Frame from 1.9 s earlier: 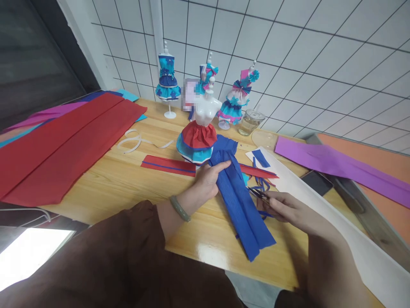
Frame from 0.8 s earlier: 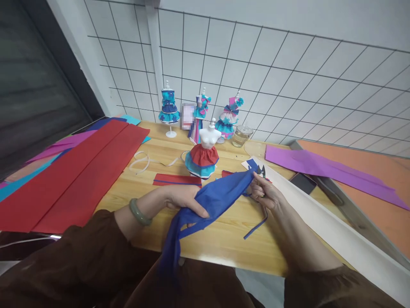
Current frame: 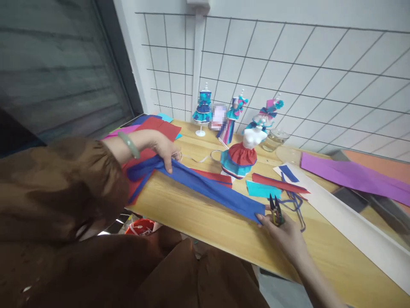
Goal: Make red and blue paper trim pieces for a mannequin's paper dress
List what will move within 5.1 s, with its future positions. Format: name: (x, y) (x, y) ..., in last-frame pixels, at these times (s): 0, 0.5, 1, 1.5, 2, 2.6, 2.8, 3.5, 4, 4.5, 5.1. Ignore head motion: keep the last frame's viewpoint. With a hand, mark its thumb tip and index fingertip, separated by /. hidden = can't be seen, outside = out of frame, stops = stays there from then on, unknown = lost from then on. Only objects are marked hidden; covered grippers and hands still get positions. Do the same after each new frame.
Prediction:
long blue crepe paper sheet: (192, 181) (199, 159) (206, 173) (206, 176) (205, 179) (206, 181) (206, 179) (206, 178) (204, 175) stops
black and yellow thread snips: (276, 212) (247, 210) (243, 215) (242, 234) (228, 260) (226, 256) (226, 254) (223, 249) (223, 237) (222, 232) (220, 228)
right hand: (256, 214)/(264, 210) (230, 210)/(246, 196) (225, 215)/(234, 202) (231, 234)/(228, 229) (229, 247)/(217, 254) (226, 239)/(215, 247) (225, 237)/(215, 246) (223, 235)/(215, 247) (221, 226)/(217, 236) (221, 220)/(216, 232) (218, 219)/(216, 232)

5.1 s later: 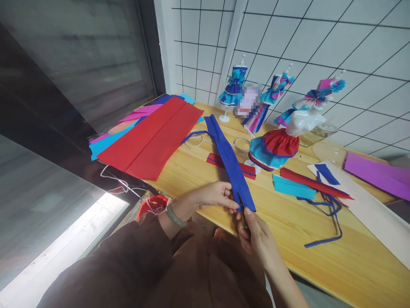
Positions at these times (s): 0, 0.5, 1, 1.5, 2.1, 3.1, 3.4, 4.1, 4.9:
long blue crepe paper sheet: (230, 162) (232, 163) (232, 166) (233, 166) (233, 168) (235, 172) stops
black and yellow thread snips: (244, 217) (245, 221) (244, 217) (244, 215) (243, 211) (241, 203) (241, 206) (239, 198) (238, 196)
left hand: (246, 210)/(243, 203) (243, 197)/(241, 194) (241, 201)/(239, 196) (242, 200)/(240, 195) (241, 198)/(240, 193) (242, 199)/(239, 193) (242, 198)/(239, 192) (240, 193)/(238, 190) (237, 186)/(236, 182)
right hand: (244, 208)/(239, 220) (245, 210)/(238, 221) (244, 207)/(242, 232) (244, 207)/(243, 230) (244, 204)/(235, 220) (241, 197)/(247, 227) (240, 198)/(248, 225) (241, 196)/(238, 218) (240, 195)/(240, 216)

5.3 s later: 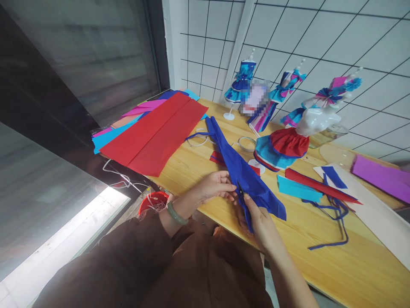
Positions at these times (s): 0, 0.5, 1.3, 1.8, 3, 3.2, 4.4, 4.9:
long blue crepe paper sheet: (241, 172) (241, 173) (241, 173) (241, 175) (241, 176) (242, 176) (244, 180) (247, 182)
black and yellow thread snips: (242, 195) (240, 195) (241, 193) (241, 192) (239, 191) (240, 192) (238, 187) hidden
left hand: (242, 190)/(238, 185) (242, 189)/(237, 184) (241, 188)/(237, 184) (242, 188)/(237, 185) (240, 187)/(236, 185) (240, 185)/(237, 183) (239, 186)/(237, 184) (237, 175)/(231, 179)
right hand: (243, 194)/(241, 217) (243, 194)/(240, 216) (242, 192)/(237, 207) (242, 191)/(238, 208) (240, 189)/(239, 207) (241, 190)/(238, 204) (240, 187)/(231, 195) (253, 203)/(245, 194)

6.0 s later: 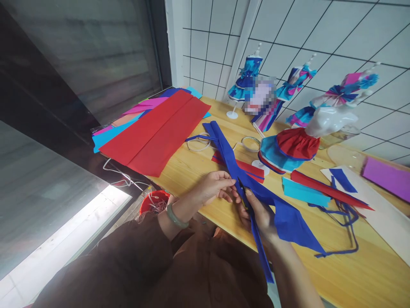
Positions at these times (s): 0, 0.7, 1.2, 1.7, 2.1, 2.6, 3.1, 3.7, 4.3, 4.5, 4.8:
black and yellow thread snips: (244, 195) (243, 195) (244, 195) (243, 192) (242, 190) (241, 193) (241, 192) (240, 190) stops
left hand: (240, 181)/(233, 184) (239, 181)/(233, 182) (239, 180)/(234, 182) (240, 184)/(236, 179) (240, 184)/(236, 178) (239, 178)/(234, 176) (240, 183)/(235, 178) (241, 182)/(235, 178) (237, 179)/(231, 175) stops
right hand: (246, 189)/(239, 204) (246, 193)/(239, 205) (248, 196)/(238, 193) unknown

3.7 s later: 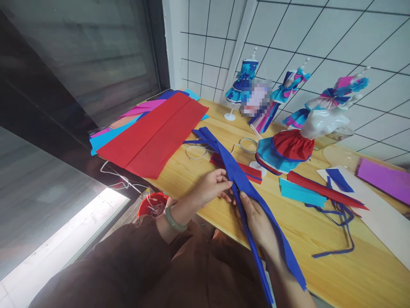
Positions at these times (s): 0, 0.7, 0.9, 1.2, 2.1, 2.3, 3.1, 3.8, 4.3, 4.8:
long blue crepe paper sheet: (247, 188) (245, 187) (244, 187) (244, 186) (241, 180) (239, 177) (238, 176) (239, 178) (235, 176) (229, 171)
black and yellow thread snips: (238, 192) (237, 189) (236, 189) (236, 190) (236, 186) (235, 184) (234, 184) (230, 187) stops
left hand: (239, 183)/(233, 179) (235, 180)/(229, 177) (235, 180)/(229, 177) (235, 180)/(229, 177) (233, 180)/(229, 176) (233, 181)/(228, 175) (233, 181)/(229, 175) (226, 168)/(220, 174) (217, 169)/(215, 172) (219, 169)/(214, 169)

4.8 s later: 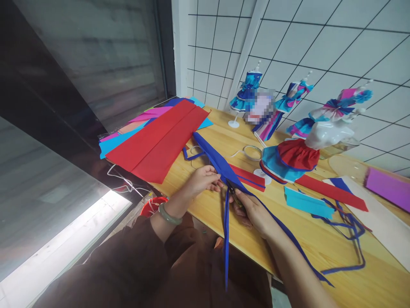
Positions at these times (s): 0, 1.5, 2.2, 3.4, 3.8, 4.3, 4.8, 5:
long blue crepe paper sheet: (233, 178) (218, 167) (221, 169) (224, 179) (238, 198) (239, 198) stops
black and yellow thread snips: (233, 193) (232, 188) (230, 187) (249, 208) (255, 179) (252, 170) (245, 169) (252, 166)
right hand: (235, 189)/(231, 202) (229, 176)/(225, 189) (227, 178)/(227, 190) (244, 195)/(242, 211) (241, 180)/(250, 186) (237, 173)/(248, 175) (237, 175)/(240, 174) (243, 170)/(247, 170)

